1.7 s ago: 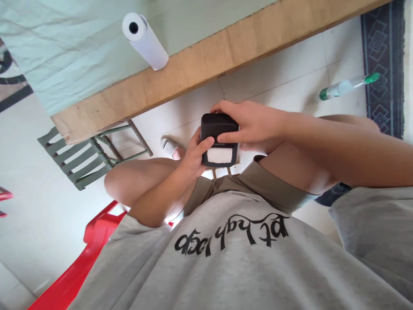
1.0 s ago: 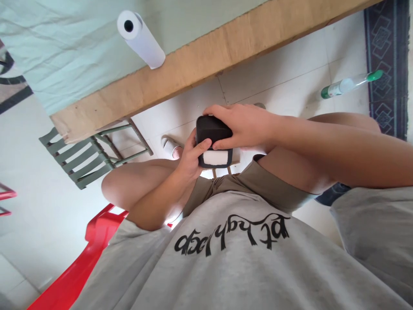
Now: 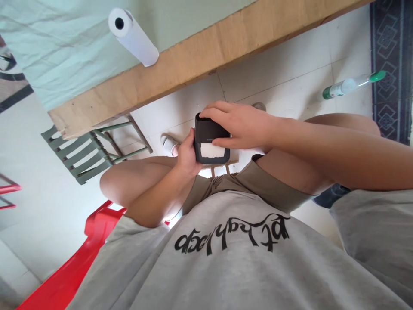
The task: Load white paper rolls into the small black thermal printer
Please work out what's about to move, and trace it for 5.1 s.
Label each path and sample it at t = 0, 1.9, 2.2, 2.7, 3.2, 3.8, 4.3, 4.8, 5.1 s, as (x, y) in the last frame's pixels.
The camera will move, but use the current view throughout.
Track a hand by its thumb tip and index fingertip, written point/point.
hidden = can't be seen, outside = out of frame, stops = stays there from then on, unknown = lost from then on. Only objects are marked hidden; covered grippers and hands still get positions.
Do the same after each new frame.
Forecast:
small black thermal printer: (212, 140) (212, 138) (213, 137) (206, 142) (202, 145) (206, 144) (210, 143) stops
white paper roll with narrow core: (134, 38) (134, 38) (134, 38) (134, 38) (134, 32) (204, 111) (215, 124) stops
white paper roll with wide core: (212, 150) (228, 100) (231, 22) outside outside stops
left hand: (192, 121)/(203, 128) (200, 123)/(207, 131) (200, 123)/(207, 130) (190, 128)/(200, 133) (185, 132)/(194, 137) unknown
right hand: (213, 140)/(198, 118) (221, 91)/(210, 93) (205, 52)/(211, 35) outside (151, 51)/outside (181, 124)/(186, 115) (213, 134)/(209, 119) (217, 129)/(218, 116) (217, 131)/(218, 118)

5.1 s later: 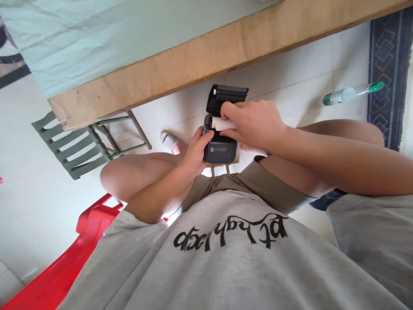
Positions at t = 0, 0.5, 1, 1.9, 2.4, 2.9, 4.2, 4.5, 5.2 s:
white paper roll with narrow core: (223, 124) (214, 134) (222, 139) (217, 150) (218, 147) (219, 147) stops
left hand: (215, 127)/(212, 130) (211, 125)/(210, 130) (225, 143)/(213, 129) (216, 130)/(210, 126) (215, 128)/(208, 128) (217, 128)/(209, 129) (220, 126)/(212, 127) stops
right hand: (225, 130)/(228, 117) (218, 141)/(223, 142) (253, 108)/(241, 80) (216, 138)/(212, 112) outside unknown

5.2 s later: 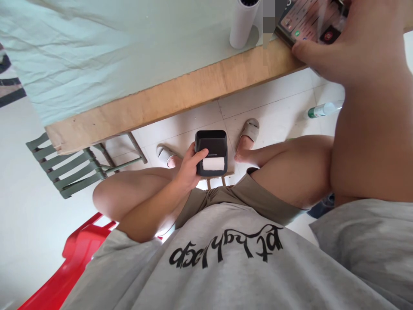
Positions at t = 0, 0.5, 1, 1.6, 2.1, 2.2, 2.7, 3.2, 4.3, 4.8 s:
white paper roll with narrow core: (214, 164) (213, 164) (212, 164) (210, 166) (212, 167) (212, 168) (219, 154) (215, 159) hidden (187, 52)
left hand: (211, 147)/(205, 145) (210, 148)/(204, 144) (204, 145)/(203, 145) (195, 139)/(204, 144) (197, 141)/(201, 146) (200, 141)/(203, 147) (212, 145)/(208, 151) (208, 144)/(206, 152) (200, 143)/(201, 151) (201, 144)/(201, 152)
right hand: (303, 48)/outside (301, 43)/(308, 51) (309, 15)/(285, 3) (215, 160)/(198, 143) (214, 158)/(196, 144) (214, 162)/(197, 143) (226, 123)/(219, 130) (220, 151)/(215, 149) unknown

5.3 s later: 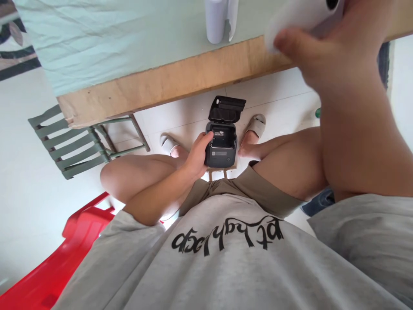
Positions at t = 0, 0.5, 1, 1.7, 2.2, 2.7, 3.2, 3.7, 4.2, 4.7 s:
white paper roll with wide core: hidden (225, 126) (219, 134) (228, 144) (224, 158) (227, 156) (224, 152) (225, 154) (229, 141) (224, 141)
left hand: (214, 128)/(213, 137) (210, 124)/(212, 134) (211, 125)/(213, 135) (231, 145)/(220, 135) (227, 135)/(221, 134) (208, 123)/(219, 128) (205, 124)/(216, 128) (210, 123)/(220, 127) (218, 126)/(221, 135) (214, 124)/(217, 131)

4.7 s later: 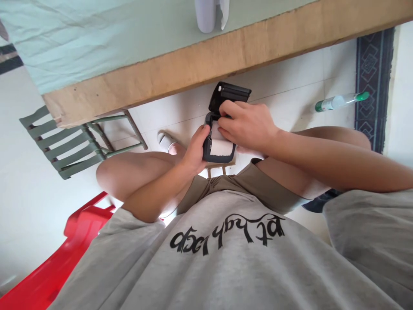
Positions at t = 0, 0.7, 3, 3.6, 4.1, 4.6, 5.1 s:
white paper roll with narrow core: (206, 15) (206, 15) hidden (222, 123) (218, 131) (220, 139) (225, 150)
white paper roll with wide core: (221, 138) (277, 66) hidden hidden hidden hidden hidden
left hand: (210, 120)/(214, 128) (207, 122)/(210, 132) (203, 126)/(209, 135) (209, 125)/(211, 131) (214, 126)/(212, 130) (222, 140)/(213, 131) (226, 145)/(218, 129)
right hand: (221, 123)/(224, 130) (268, 68)/(231, 78) unknown

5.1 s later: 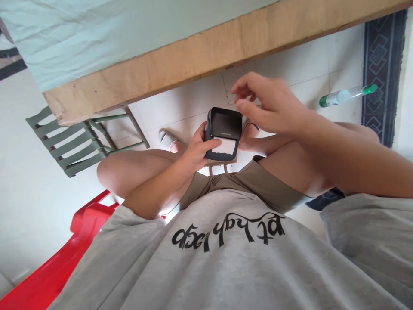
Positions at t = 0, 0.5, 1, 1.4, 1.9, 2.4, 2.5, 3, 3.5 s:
white paper roll with narrow core: (224, 146) (219, 151) (218, 151) (223, 149) (222, 152) (219, 153) (219, 151) (223, 130) (220, 133)
left hand: (225, 140)/(217, 125) (217, 130)/(215, 126) (214, 127)/(216, 127) (207, 121)/(219, 126) stops
right hand: (234, 107)/(228, 96) (219, 142)/(211, 111) (218, 142)/(213, 111) (223, 141)/(214, 108) (222, 150)/(207, 113) (223, 151)/(207, 116) (224, 149)/(209, 115) (238, 94)/(228, 92) (224, 130)/(220, 124)

